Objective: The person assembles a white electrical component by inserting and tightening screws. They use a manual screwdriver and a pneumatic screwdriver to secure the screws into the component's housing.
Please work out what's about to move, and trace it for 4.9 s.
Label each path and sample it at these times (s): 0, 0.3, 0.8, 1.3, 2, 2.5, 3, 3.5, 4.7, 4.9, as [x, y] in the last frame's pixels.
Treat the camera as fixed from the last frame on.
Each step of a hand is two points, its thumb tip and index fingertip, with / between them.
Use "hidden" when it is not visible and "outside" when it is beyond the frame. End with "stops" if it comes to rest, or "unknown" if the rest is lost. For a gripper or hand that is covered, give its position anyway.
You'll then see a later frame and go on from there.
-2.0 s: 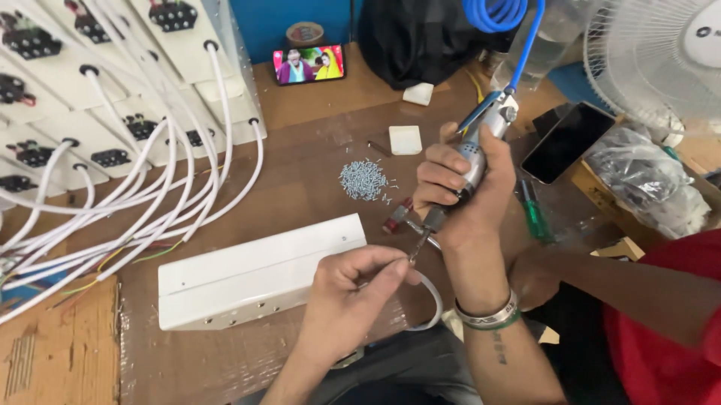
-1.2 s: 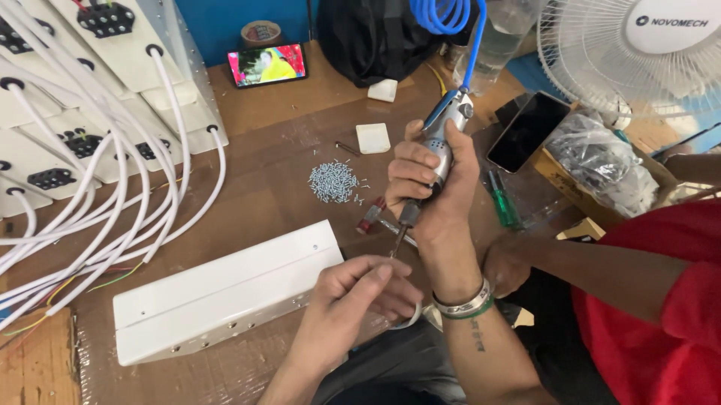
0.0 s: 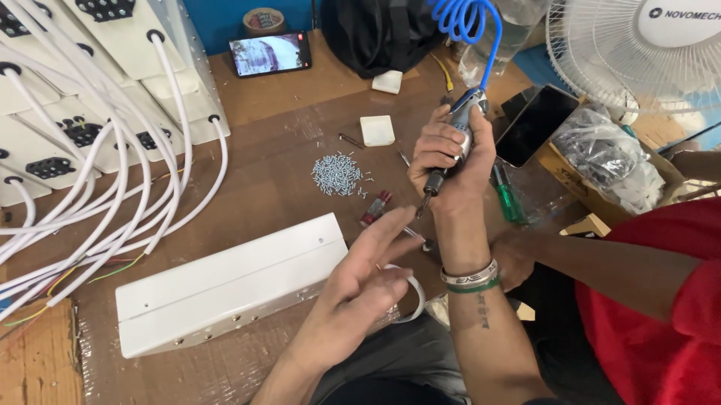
silver pneumatic screwdriver: [454, 141] [457, 147] [456, 145] [459, 146] [458, 143] [459, 148] [456, 148] [468, 123] [340, 128] [343, 129]
white rectangular component housing: [231, 286] [231, 286] [231, 286] [231, 286] [231, 286] [231, 286] [231, 286] [231, 286] [248, 284] [248, 283]
left hand: [397, 288]/[406, 217] [394, 326]/[408, 359] [420, 238]/[401, 211] [400, 236]/[399, 224] [446, 267]/[425, 204] [475, 281]/[425, 209] [477, 289]/[421, 215] [301, 268]/[291, 258] [325, 284]/[289, 222] [328, 283]/[290, 222]
right hand: [477, 109]/[453, 110] [479, 111]/[458, 112] [473, 114]/[451, 116] [478, 116]/[458, 112] [477, 115]/[454, 115] [478, 119]/[454, 117] [475, 120]/[450, 121] [439, 126]/[417, 100] [307, 151]/[282, 135] [310, 156]/[283, 140]

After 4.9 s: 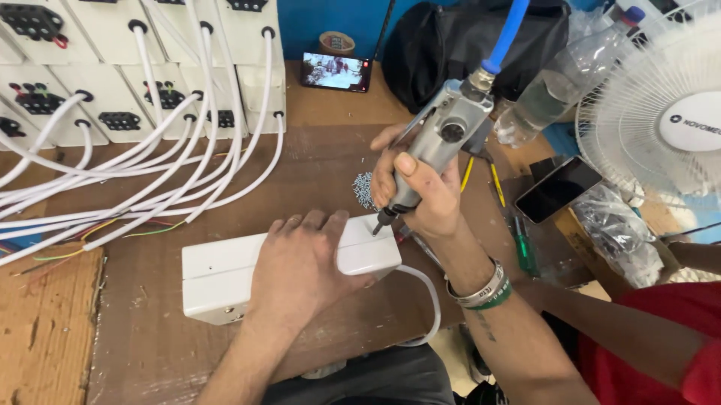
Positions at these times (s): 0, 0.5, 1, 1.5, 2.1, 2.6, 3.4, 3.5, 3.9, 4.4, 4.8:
silver pneumatic screwdriver: [437, 144] [434, 145] [440, 136] [442, 145] [463, 152] [489, 149] [498, 159] [500, 158] [506, 156] [526, 161] [478, 168]
white rectangular component housing: [291, 267] [288, 266] [288, 268] [301, 260] [312, 262] [322, 255] stops
left hand: [365, 282]/[342, 219] [365, 281]/[341, 218] [368, 277]/[335, 220] [352, 277]/[327, 217] [348, 284]/[330, 218] [344, 251]/[344, 237] [316, 255]/[323, 264] [318, 257]/[324, 264] [329, 253]/[338, 261] [378, 230]/[333, 157] [386, 232]/[356, 145]
right hand: [403, 159]/[378, 142] [402, 168]/[374, 150] [403, 154]/[400, 153] [406, 159]/[407, 152] [423, 171]/[425, 164] [459, 152]/[427, 129] [510, 127]/[484, 121] [510, 126]/[483, 120] [513, 125]/[486, 117] [529, 136]/[488, 136] [466, 148]/[439, 150]

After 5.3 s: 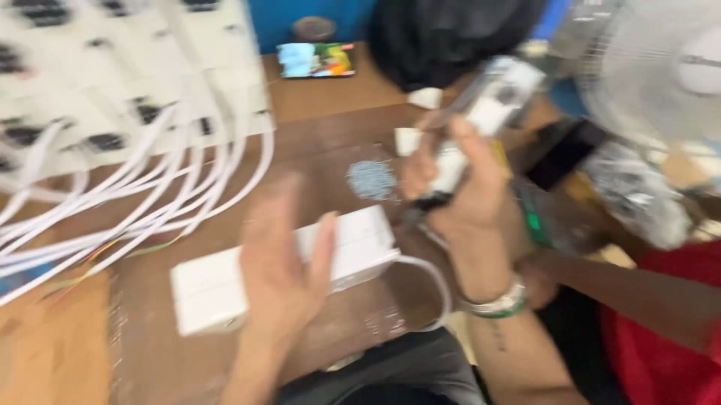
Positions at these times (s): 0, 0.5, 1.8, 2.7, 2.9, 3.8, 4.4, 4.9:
silver pneumatic screwdriver: [473, 135] [466, 181] [526, 175] [287, 207] [251, 217] [145, 174] [137, 175] [151, 198]
white rectangular component housing: [284, 270] [284, 270] [284, 270] [284, 270] [284, 270] [284, 270] [313, 240] [322, 232]
small silver screw: hidden hidden hidden [241, 269] [230, 267] [208, 257] [176, 286] [173, 286]
left hand: [330, 226]/[296, 181] [209, 283]/[182, 255] [359, 148]/[352, 147] [218, 300]/[218, 280] [204, 301]/[202, 282] [186, 284]/[146, 247] [243, 312]/[172, 247] [248, 306]/[191, 252]
right hand: [457, 127]/[424, 123] [476, 145]/[446, 146] [517, 176]/[482, 166] [313, 175]/[251, 157] [273, 192]/[214, 161] [110, 209]/[91, 173] [97, 220]/[70, 192] [91, 242]/[113, 248]

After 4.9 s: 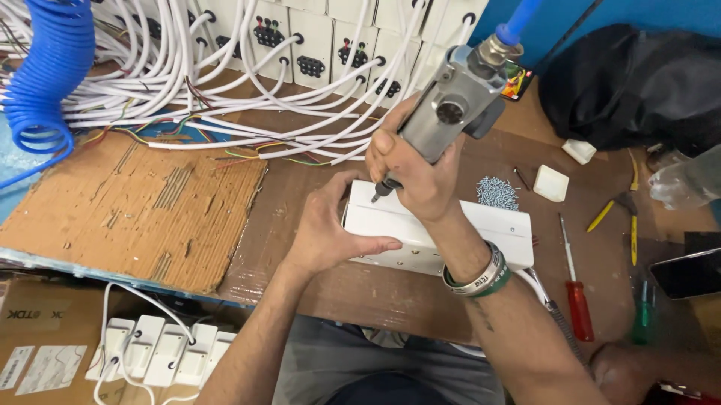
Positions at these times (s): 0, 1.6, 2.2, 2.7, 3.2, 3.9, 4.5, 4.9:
silver pneumatic screwdriver: [437, 124] [563, 264] [551, 296] [624, 278] outside outside outside [679, 272]
white rectangular component housing: [437, 228] [425, 236] stops
small silver screw: [373, 201] [349, 212] stops
left hand: [394, 252]/[367, 186] [334, 180]/[339, 170] [379, 243]/[382, 224] [535, 291]/[533, 287] [480, 348]/[489, 334] [534, 320]/[534, 307] [538, 364]/[539, 385] [515, 389]/[530, 360]
right hand: [377, 136]/[379, 148] [508, 286]/[499, 258] [493, 304]/[473, 289] unknown

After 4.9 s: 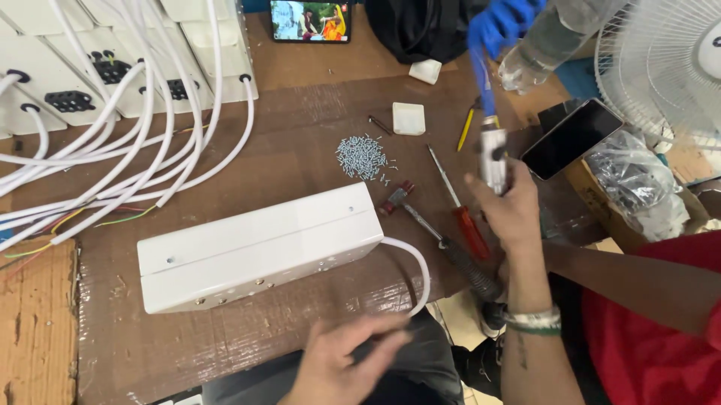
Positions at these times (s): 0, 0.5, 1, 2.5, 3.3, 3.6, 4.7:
silver pneumatic screwdriver: [495, 169] [457, 178] [423, 181] stops
white rectangular component housing: [259, 249] [259, 249] [259, 249] [236, 245] [252, 244] stops
red-handled manual screwdriver: [460, 210] [460, 210] [451, 176] [317, 282] [254, 298] [213, 336] [310, 299]
left hand: [402, 347]/[404, 314] [290, 353]/[280, 325] [94, 285]/[78, 260] [96, 269]/[118, 237] [81, 304]/[114, 250] [84, 302]/[116, 251] [159, 292]/[151, 279]
right hand: [474, 181]/[494, 169] [443, 216]/[455, 200] [455, 214]/[453, 166] [330, 315]/[317, 271] [243, 363]/[244, 296] [233, 377]/[224, 314] [325, 338]/[306, 288]

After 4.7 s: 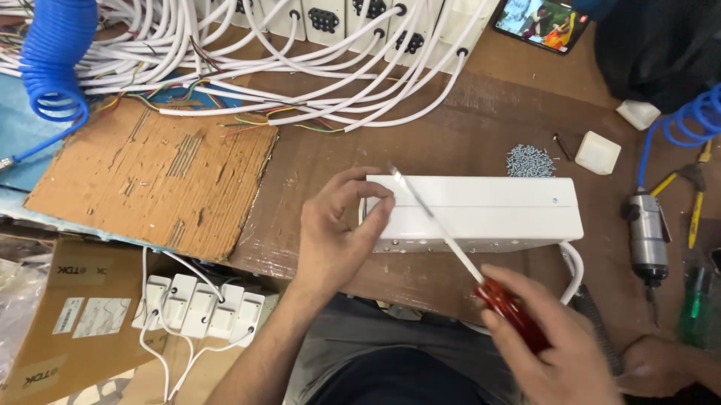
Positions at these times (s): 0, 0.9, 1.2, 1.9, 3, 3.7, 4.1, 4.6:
red-handled manual screwdriver: [482, 283] [485, 309] [505, 305] [541, 268] [559, 197] [414, 176] [439, 128] [422, 126]
small silver screw: hidden [390, 198] [389, 201] [381, 203] [373, 204] [338, 194] [391, 186] [389, 183]
left hand: [387, 211]/[386, 198] [383, 207]/[385, 196] [385, 212]/[391, 198] [385, 215]/[393, 201] [394, 217]/[393, 201] [390, 227]/[393, 196] [401, 195]/[409, 187] [403, 198]/[405, 184]
right hand: [487, 324]/[486, 272] [494, 349]/[490, 305] [517, 349]/[512, 296] [573, 311]/[545, 256] [593, 194]/[569, 167] [520, 148]/[581, 146] outside/[502, 32] outside/[535, 17]

